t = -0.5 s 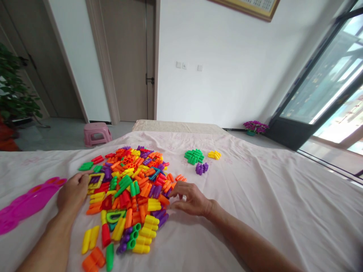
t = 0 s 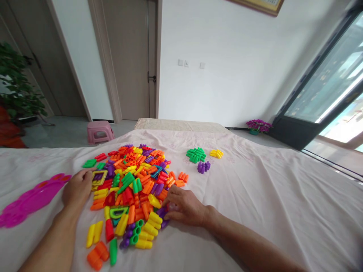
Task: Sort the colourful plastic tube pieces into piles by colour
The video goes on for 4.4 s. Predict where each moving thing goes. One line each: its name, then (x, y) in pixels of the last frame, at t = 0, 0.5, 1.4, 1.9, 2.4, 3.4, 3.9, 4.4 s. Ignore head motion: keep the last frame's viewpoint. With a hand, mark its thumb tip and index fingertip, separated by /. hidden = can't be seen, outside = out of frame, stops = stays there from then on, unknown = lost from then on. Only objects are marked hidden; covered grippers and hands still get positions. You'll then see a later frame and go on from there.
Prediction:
purple tube piece: (163, 214) (182, 179) (211, 169) (210, 169) (209, 169) (209, 169) hidden hidden
purple tube piece: hidden hidden hidden hidden hidden (167, 160) (204, 151) (219, 161)
right hand: (163, 221)/(162, 207) (182, 182)/(181, 179) (213, 171)/(210, 170) (203, 170)/(198, 170) (164, 171)/(161, 169) (168, 164)/(168, 161) (203, 157)/(201, 153) (220, 162)/(216, 159)

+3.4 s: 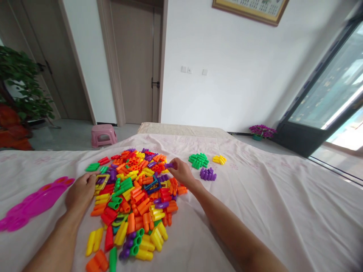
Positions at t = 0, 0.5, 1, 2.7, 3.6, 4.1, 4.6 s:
purple tube piece: (170, 165) (207, 157) (223, 167) (214, 174) hidden hidden hidden
purple tube piece: hidden hidden hidden hidden (167, 164) (175, 158) (194, 169)
right hand: (170, 169)/(170, 166) (206, 163)/(204, 159) (223, 168)/(219, 165) (180, 176)/(177, 179) (165, 166)/(168, 163) (174, 158)/(174, 157) (196, 166)/(195, 167)

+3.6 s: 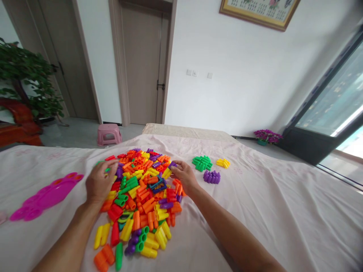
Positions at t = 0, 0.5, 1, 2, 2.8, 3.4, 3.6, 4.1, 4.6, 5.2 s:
purple tube piece: (172, 165) (181, 159) (199, 171) (202, 176) (202, 176) hidden hidden hidden hidden hidden
purple tube piece: hidden hidden (179, 199) (179, 197) (183, 187) (208, 177) (207, 177) hidden hidden hidden
purple tube piece: (167, 205) (167, 205) (167, 205) (167, 205) (167, 205) (167, 205) (167, 205) (167, 205) (173, 193) (209, 182)
left hand: (117, 165)/(118, 162) (152, 178)/(151, 177) (96, 172)/(96, 169) (101, 172)/(104, 171) stops
right hand: (170, 166)/(173, 164) (179, 159)/(179, 158) (200, 168)/(199, 170) (185, 194)/(182, 196) (184, 184)/(182, 187) (210, 180)/(207, 179) (210, 180)/(206, 178) (190, 188)/(188, 187) (173, 197)/(171, 194) (211, 181)/(211, 178)

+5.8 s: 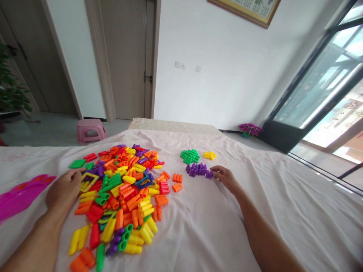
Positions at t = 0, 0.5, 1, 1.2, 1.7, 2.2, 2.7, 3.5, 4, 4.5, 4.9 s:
purple tube piece: (115, 243) (115, 243) (115, 243) (115, 243) (110, 246) (198, 157) (209, 168) hidden hidden hidden hidden
purple tube piece: hidden hidden hidden hidden hidden hidden hidden hidden (158, 159) (171, 160) (211, 159)
right hand: (213, 173)/(210, 170) (209, 178)/(209, 168) (206, 171)/(205, 164) (168, 194)/(165, 190) (113, 248)/(116, 242) (199, 158)/(198, 157) (210, 164)/(209, 166) (175, 165)/(172, 162) (156, 164)/(156, 159) (172, 162)/(170, 157) (211, 158)/(211, 157)

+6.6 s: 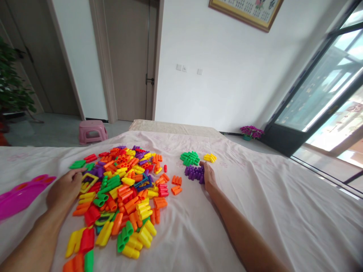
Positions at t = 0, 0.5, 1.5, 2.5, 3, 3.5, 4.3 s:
purple tube piece: hidden hidden hidden hidden (142, 161) (169, 162) (201, 170)
right hand: (207, 162)/(199, 163) (204, 163)/(200, 160) (161, 173)/(161, 169) (176, 166)/(172, 163) (140, 163)/(142, 161) (171, 166)/(168, 160) (204, 171)/(200, 163)

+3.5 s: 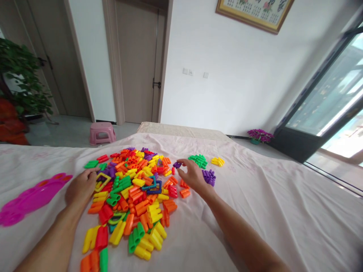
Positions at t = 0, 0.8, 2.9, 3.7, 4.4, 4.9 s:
purple tube piece: (178, 165) (210, 174) hidden hidden hidden hidden
orange triple tube piece: (184, 184) (184, 184) (224, 175) (228, 176) hidden hidden
orange tube piece: hidden (173, 180) (173, 180) (176, 184) (225, 162) (224, 173)
right hand: (180, 169)/(177, 162) (213, 175)/(209, 167) (225, 172)/(226, 167) (178, 187)/(173, 179) (222, 161)/(222, 156) (225, 172)/(226, 170)

